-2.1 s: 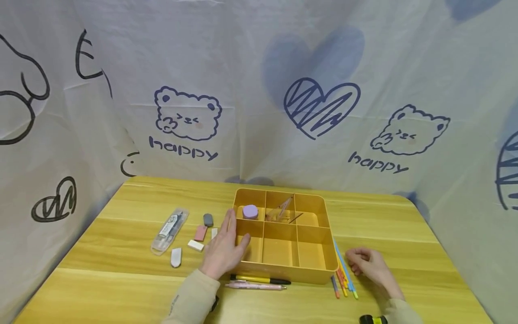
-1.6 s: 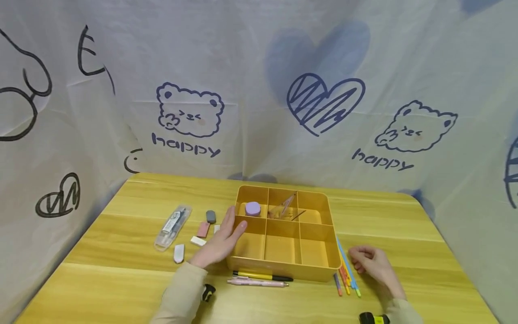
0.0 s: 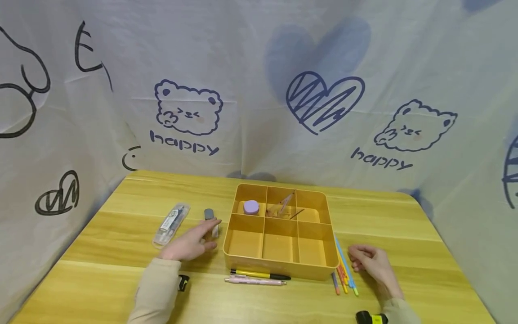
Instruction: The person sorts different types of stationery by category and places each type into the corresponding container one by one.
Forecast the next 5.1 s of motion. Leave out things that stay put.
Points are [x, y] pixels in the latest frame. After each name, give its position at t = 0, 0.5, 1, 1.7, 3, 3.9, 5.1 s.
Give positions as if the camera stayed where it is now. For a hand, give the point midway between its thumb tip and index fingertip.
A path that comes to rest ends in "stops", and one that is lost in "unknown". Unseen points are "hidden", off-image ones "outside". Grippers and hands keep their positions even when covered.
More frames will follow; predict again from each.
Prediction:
pink pen: [256, 281] [256, 281] [256, 281] [256, 281] [259, 284] [257, 254] [308, 193]
left hand: [219, 228] [221, 248] [230, 266] [245, 277] [252, 274] [248, 267] [296, 195]
right hand: [342, 245] [343, 244] [343, 244] [343, 243] [328, 229] [323, 238] [325, 237]

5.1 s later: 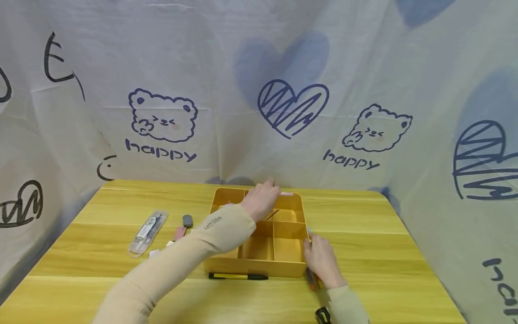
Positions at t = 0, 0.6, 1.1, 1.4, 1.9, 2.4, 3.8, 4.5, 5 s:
pink pen: [282, 193] [281, 203] [281, 211] [280, 215] stops
left hand: [271, 196] [284, 216] [280, 220] [278, 225] [229, 264] [227, 273] [227, 273] [225, 282] [232, 284]

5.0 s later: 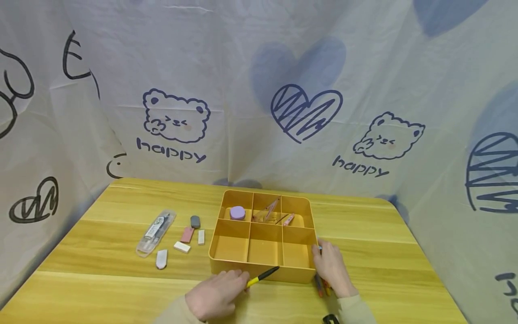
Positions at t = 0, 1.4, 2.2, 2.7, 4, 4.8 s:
yellow and black pen: [253, 281] [274, 250] [281, 227] hidden [290, 224] [290, 224]
left hand: [240, 287] [261, 255] [277, 227] [288, 222] [191, 220] [204, 239]

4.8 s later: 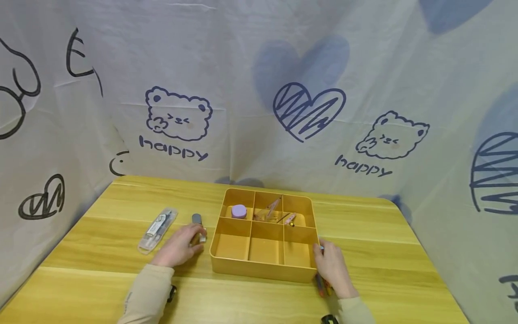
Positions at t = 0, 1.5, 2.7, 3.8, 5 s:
small white rectangular eraser: [203, 237] [201, 240] [215, 223] hidden [228, 249]
left hand: [205, 237] [205, 239] [221, 222] [231, 239] [196, 214]

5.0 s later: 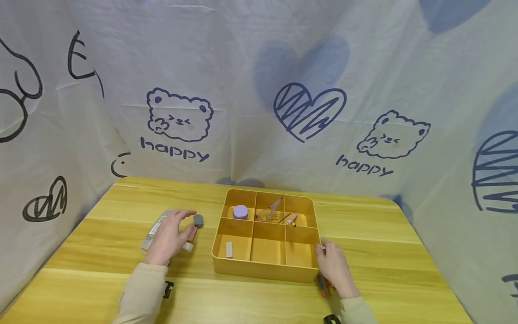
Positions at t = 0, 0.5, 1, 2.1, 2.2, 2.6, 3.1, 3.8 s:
dark gray eraser: [198, 221] [198, 221] [198, 219] [200, 219] [200, 219] [203, 221] [210, 216] [233, 230]
left hand: [197, 215] [201, 216] [204, 216] [204, 218] [205, 217] [207, 214] [213, 213] [237, 226]

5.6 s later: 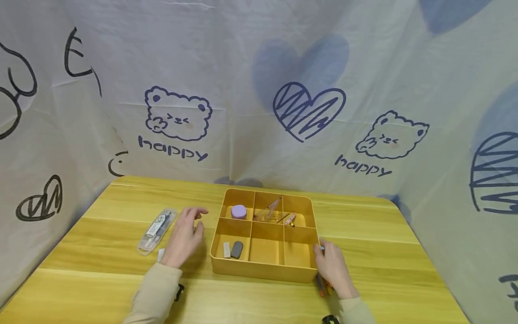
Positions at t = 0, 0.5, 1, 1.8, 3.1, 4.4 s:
pink eraser: [190, 233] [190, 233] [192, 232] [192, 234] [194, 228] [225, 231]
left hand: [207, 216] [197, 229] [197, 232] [195, 232] [197, 219] [229, 227]

